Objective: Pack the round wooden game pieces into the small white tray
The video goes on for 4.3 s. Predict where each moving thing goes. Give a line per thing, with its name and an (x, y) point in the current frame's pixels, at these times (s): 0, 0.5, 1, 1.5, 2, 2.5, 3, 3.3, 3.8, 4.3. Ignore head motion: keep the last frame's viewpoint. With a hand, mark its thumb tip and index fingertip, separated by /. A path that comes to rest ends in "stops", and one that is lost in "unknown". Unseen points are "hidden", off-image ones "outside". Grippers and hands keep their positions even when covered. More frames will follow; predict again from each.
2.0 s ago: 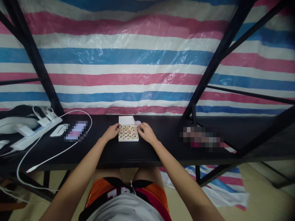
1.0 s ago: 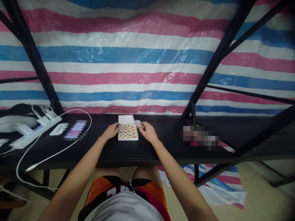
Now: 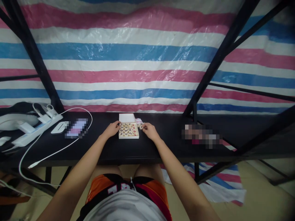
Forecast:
right hand: (143, 129)/(142, 128) (143, 129)/(141, 129) (140, 129)/(139, 128) (130, 136)/(130, 134) (131, 135)/(131, 134) (130, 136)/(131, 135) (130, 135)/(130, 133) stops

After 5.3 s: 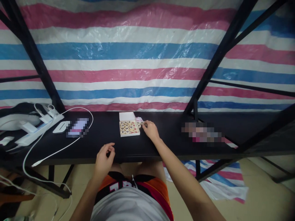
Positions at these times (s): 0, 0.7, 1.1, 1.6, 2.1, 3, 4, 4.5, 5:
round wooden game piece: hidden hidden hidden hidden hidden (134, 127) (148, 126) stops
left hand: (113, 149)/(115, 145) (116, 123)/(117, 123) (117, 124)/(118, 123) (118, 125)/(119, 124) stops
right hand: (144, 125)/(143, 125) (144, 126)/(143, 127) (144, 127)/(143, 125) (144, 127)/(144, 126) (139, 127)/(138, 127) (134, 129)/(132, 130) (149, 126)/(149, 126) (148, 125)/(147, 126) (133, 131)/(132, 127)

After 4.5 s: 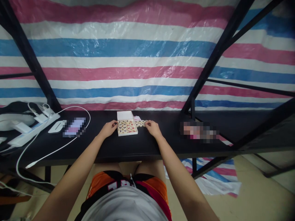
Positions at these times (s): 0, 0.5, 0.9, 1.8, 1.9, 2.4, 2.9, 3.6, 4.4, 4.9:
round wooden game piece: hidden hidden hidden hidden hidden (128, 128) (153, 121) (148, 124) stops
right hand: (146, 124)/(145, 125) (131, 130)/(130, 127) (128, 136)/(126, 130) (127, 138)/(124, 133) (127, 138)/(124, 133) (129, 132)/(126, 128) (155, 123)/(151, 120) (147, 126)/(149, 125) (149, 125)/(149, 122) (147, 123)/(147, 121)

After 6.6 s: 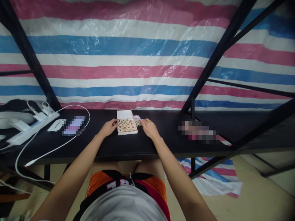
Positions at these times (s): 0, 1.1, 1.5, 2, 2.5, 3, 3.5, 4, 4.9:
round wooden game piece: hidden hidden hidden (121, 129) (143, 124) (143, 126) (142, 127) hidden hidden
left hand: (118, 124)/(119, 122) (118, 124)/(119, 123) (118, 124)/(119, 123) (118, 124)/(119, 123) (118, 124)/(119, 123) (119, 125)/(119, 124) (121, 128)/(120, 125) stops
right hand: (142, 121)/(140, 124) (140, 127)/(139, 126) (127, 129)/(126, 127) (120, 132)/(120, 130) (143, 124)/(143, 123) (144, 128)/(143, 127) (143, 130)/(141, 127) stops

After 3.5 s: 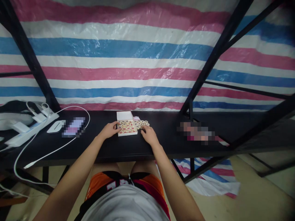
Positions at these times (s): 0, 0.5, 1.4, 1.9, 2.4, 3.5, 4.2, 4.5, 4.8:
left hand: (122, 129)/(120, 126) (122, 130)/(120, 128) (123, 131)/(121, 129) (124, 132)/(120, 129) (126, 129)/(124, 126) (120, 126)/(121, 125) (124, 127)/(122, 124) (129, 132)/(130, 128) (130, 133)/(129, 131)
right hand: (143, 131)/(141, 128) (142, 131)/(140, 130) (142, 132)/(140, 129) (142, 132)/(140, 130) (140, 129)/(139, 127) (149, 129)/(150, 129) (146, 129)/(144, 126) (131, 134)/(129, 130) (131, 134)/(128, 132)

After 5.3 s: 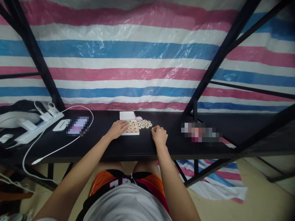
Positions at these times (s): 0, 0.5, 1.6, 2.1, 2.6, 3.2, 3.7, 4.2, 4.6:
round wooden game piece: hidden hidden (137, 132) (145, 129) (142, 130) (142, 130) (141, 130) hidden hidden
left hand: (127, 126)/(129, 124) (129, 128)/(130, 127) (134, 139)/(137, 132) (125, 124)/(126, 123) (122, 125)/(123, 123) (123, 125)/(124, 124) (124, 125)/(125, 123) (128, 128)/(128, 125) (133, 133)/(134, 131)
right hand: (154, 130)/(154, 130) (153, 130)/(152, 127) (137, 133)/(133, 130) (146, 131)/(145, 129) (145, 129)/(144, 127) (149, 130)/(150, 125) (144, 130)/(145, 125) (140, 129)/(138, 125) (136, 133)/(132, 130)

